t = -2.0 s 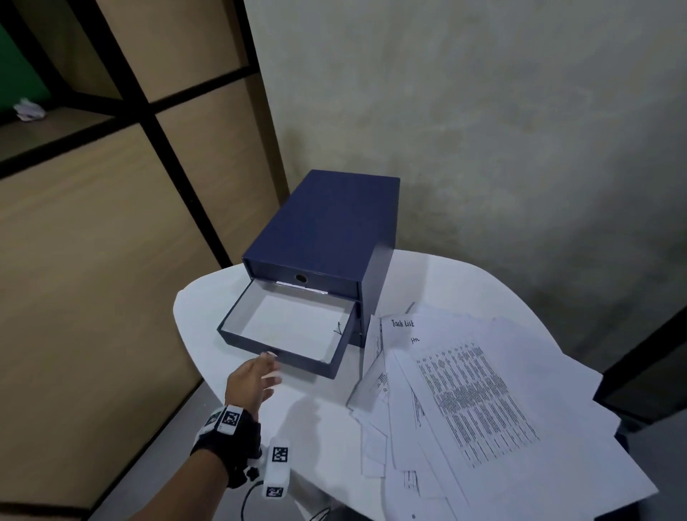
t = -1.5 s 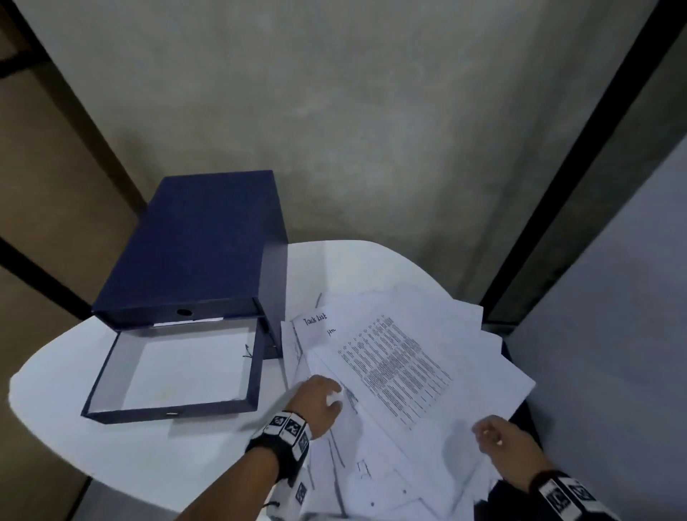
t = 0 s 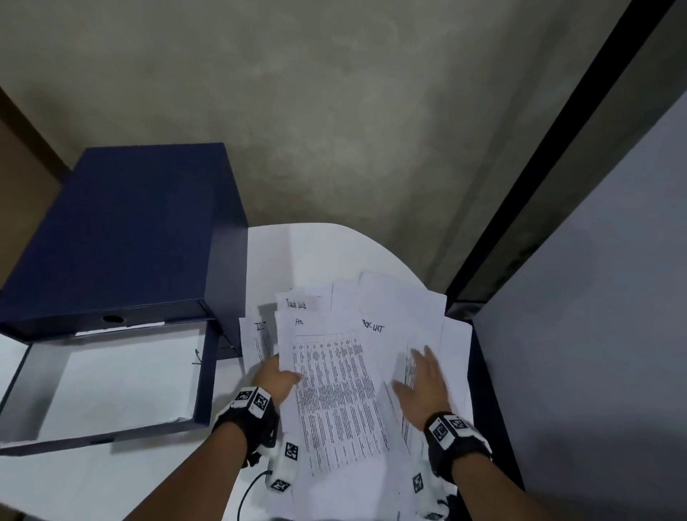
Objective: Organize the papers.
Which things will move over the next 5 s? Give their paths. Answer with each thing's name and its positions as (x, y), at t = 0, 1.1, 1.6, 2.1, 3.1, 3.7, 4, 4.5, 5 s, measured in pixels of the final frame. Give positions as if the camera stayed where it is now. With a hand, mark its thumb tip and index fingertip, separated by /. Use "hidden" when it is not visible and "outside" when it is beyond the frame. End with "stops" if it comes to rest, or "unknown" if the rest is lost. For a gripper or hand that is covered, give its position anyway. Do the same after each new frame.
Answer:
stack of white printed papers: (349, 395) (345, 336) (360, 324) (403, 337) (400, 405) (395, 406) (392, 407) (378, 388) (384, 314)
left hand: (298, 378)/(295, 363) (312, 335)/(295, 333) (321, 319)/(321, 307) (334, 327)/(318, 312) (323, 373)/(293, 346) (312, 343)/(301, 333) (283, 273)/(278, 261) (328, 355)/(314, 342) (326, 317)/(319, 303)
right hand: (395, 381)/(416, 351) (390, 348)/(399, 328) (417, 331)/(415, 306) (451, 338)/(448, 327) (440, 398)/(437, 387) (433, 400)/(428, 388) (431, 393)/(433, 379) (424, 370)/(420, 363) (428, 327)/(435, 307)

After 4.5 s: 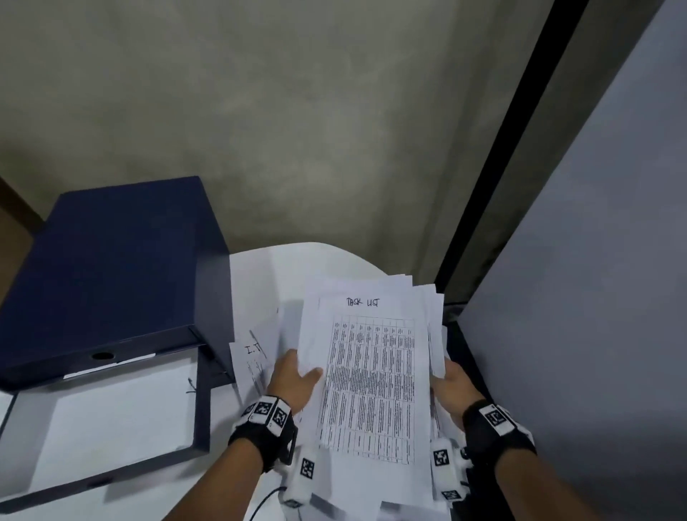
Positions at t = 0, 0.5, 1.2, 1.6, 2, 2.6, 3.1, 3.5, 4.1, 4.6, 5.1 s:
stack of white printed papers: (370, 387) (367, 314) (363, 340) (328, 379) (329, 400) (318, 408) (315, 406) (308, 402) (318, 409) (345, 408) (359, 395)
left hand: (321, 366)/(306, 356) (315, 328)/(307, 316) (325, 343)/(311, 351) (275, 376)/(269, 372) (273, 406)/(258, 409) (267, 414)/(263, 425) (265, 415)/(259, 422) (256, 417)/(252, 427) (265, 420)/(259, 423) (298, 407)/(286, 402) (316, 380)/(314, 369)
right hand: (414, 368)/(409, 362) (411, 326)/(415, 307) (404, 336)/(401, 320) (406, 361)/(405, 355) (420, 399)/(441, 382) (366, 397)/(376, 376) (362, 399)/(372, 411) (383, 409)/(386, 409) (454, 348)/(454, 337) (402, 416)/(395, 392) (395, 390)/(410, 375)

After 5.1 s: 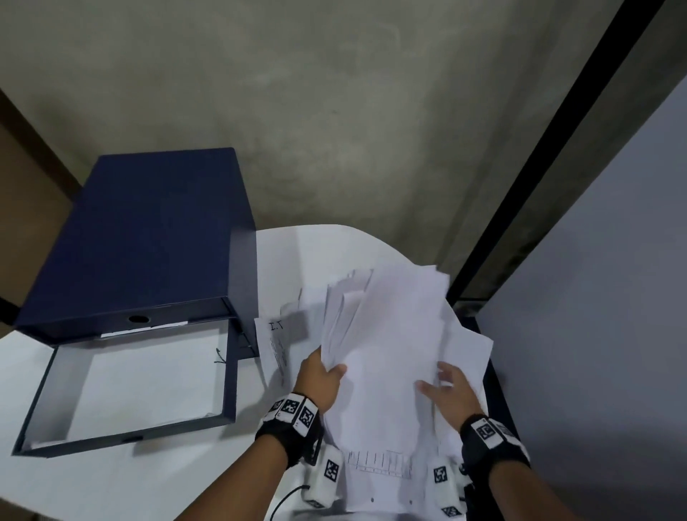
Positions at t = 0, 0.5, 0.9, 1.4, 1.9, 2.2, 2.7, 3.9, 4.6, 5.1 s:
stack of white printed papers: (381, 381) (438, 400) (399, 405) (398, 393) (396, 396) (391, 368) (408, 405) (405, 396) (389, 402) (397, 401)
left hand: (340, 363)/(338, 351) (325, 368)/(302, 347) (334, 374)/(306, 358) (313, 330)/(310, 317) (295, 241)/(282, 230) (349, 310)/(328, 305) (353, 370)/(349, 363) (311, 313)/(317, 292) (334, 359)/(328, 335) (353, 369)/(340, 347)
right hand: (417, 381)/(433, 367) (475, 412)/(476, 401) (435, 407)/(437, 398) (439, 401)/(438, 393) (436, 397)/(439, 388) (436, 395)/(437, 390) (446, 416)/(445, 395) (448, 416)/(445, 397) (458, 379)/(455, 388) (432, 409)/(443, 389)

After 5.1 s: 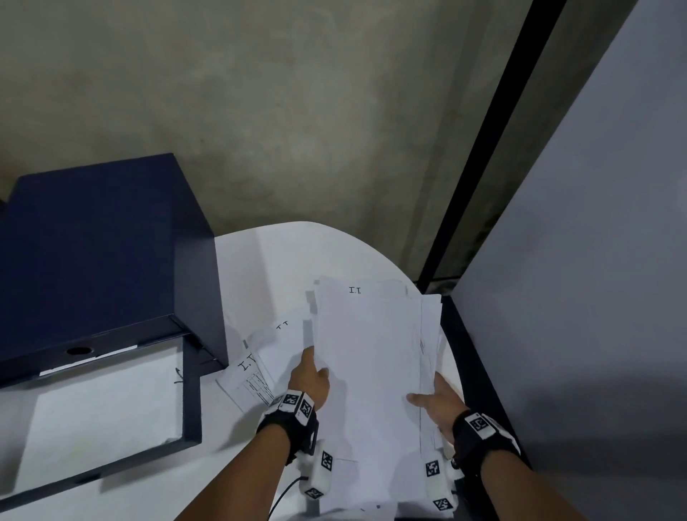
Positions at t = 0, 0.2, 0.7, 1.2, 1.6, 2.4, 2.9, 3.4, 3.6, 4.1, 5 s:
stack of white printed papers: (372, 392) (383, 390) (382, 392) (367, 393) (356, 381) (439, 390) (432, 398) (423, 404) (420, 403) (415, 403) (378, 399)
left hand: (324, 368)/(310, 347) (305, 367)/(293, 359) (295, 392)/(291, 394) (240, 274)/(238, 272) (301, 329)/(288, 318) (291, 398)/(257, 366) (307, 406)/(328, 356) (335, 389)/(320, 374) (343, 390)/(341, 395) (340, 387)/(329, 370) (264, 253)/(258, 239)
right hand: (407, 395)/(417, 373) (428, 397)/(427, 371) (423, 402)/(422, 375) (413, 399)/(415, 373) (414, 367)/(421, 367) (479, 403)/(481, 380) (470, 413)/(474, 385) (461, 416)/(467, 388) (461, 417)/(464, 390) (454, 418)/(457, 392) (423, 402)/(428, 383)

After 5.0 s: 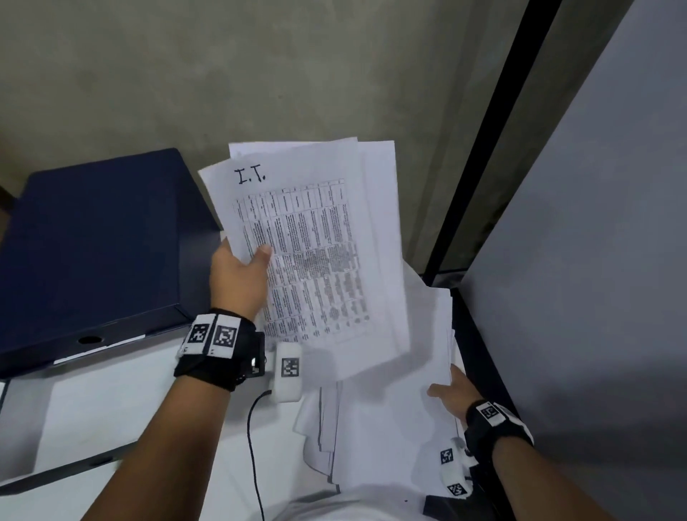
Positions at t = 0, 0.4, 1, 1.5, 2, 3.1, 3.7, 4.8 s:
stack of white printed papers: (381, 387) (374, 371) (384, 381) (360, 270) (365, 294) (362, 305) (361, 294) (359, 286)
left hand: (265, 243)/(259, 229) (323, 339)/(315, 318) (349, 363)/(315, 343) (314, 296)/(308, 283) (305, 312)/(296, 292) (286, 319)/(288, 270) (307, 289)/(299, 274) (304, 270)/(298, 252)
right hand: (428, 391)/(433, 373) (430, 361)/(435, 364) (421, 389)/(421, 365) (414, 309)/(418, 288) (407, 320)/(411, 294) (414, 316)/(424, 273) (405, 295)/(422, 270) (411, 279)/(419, 253)

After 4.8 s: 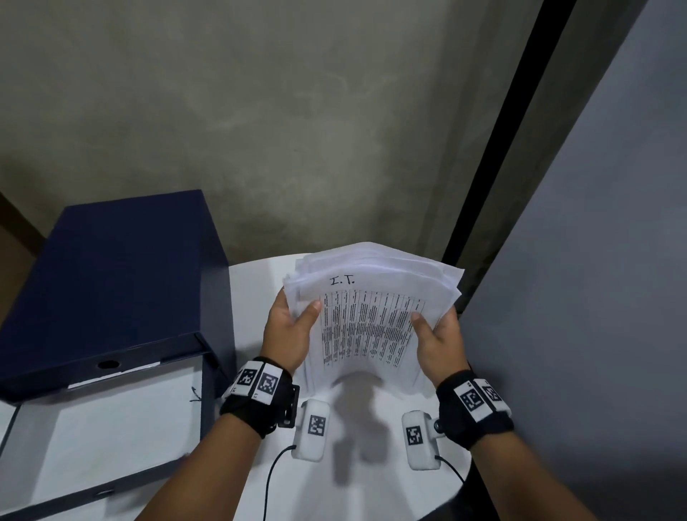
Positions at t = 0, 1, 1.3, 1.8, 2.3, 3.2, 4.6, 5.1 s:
stack of white printed papers: (368, 320) (368, 330) (370, 334) (371, 334) (369, 329) (363, 327) (370, 349) (367, 361)
left hand: (318, 304)/(313, 287) (314, 268)/(315, 283) (304, 277)/(314, 280) (311, 346)/(309, 308) (320, 319)/(319, 304) (321, 314)/(318, 299) (296, 355)/(290, 339) (300, 341)/(288, 334)
right hand: (415, 315)/(422, 291) (435, 281)/(425, 287) (440, 286)/(428, 287) (429, 354)/(440, 312) (415, 334)/(422, 307) (406, 338)/(424, 306) (425, 364)/(430, 347) (434, 347)/(447, 341)

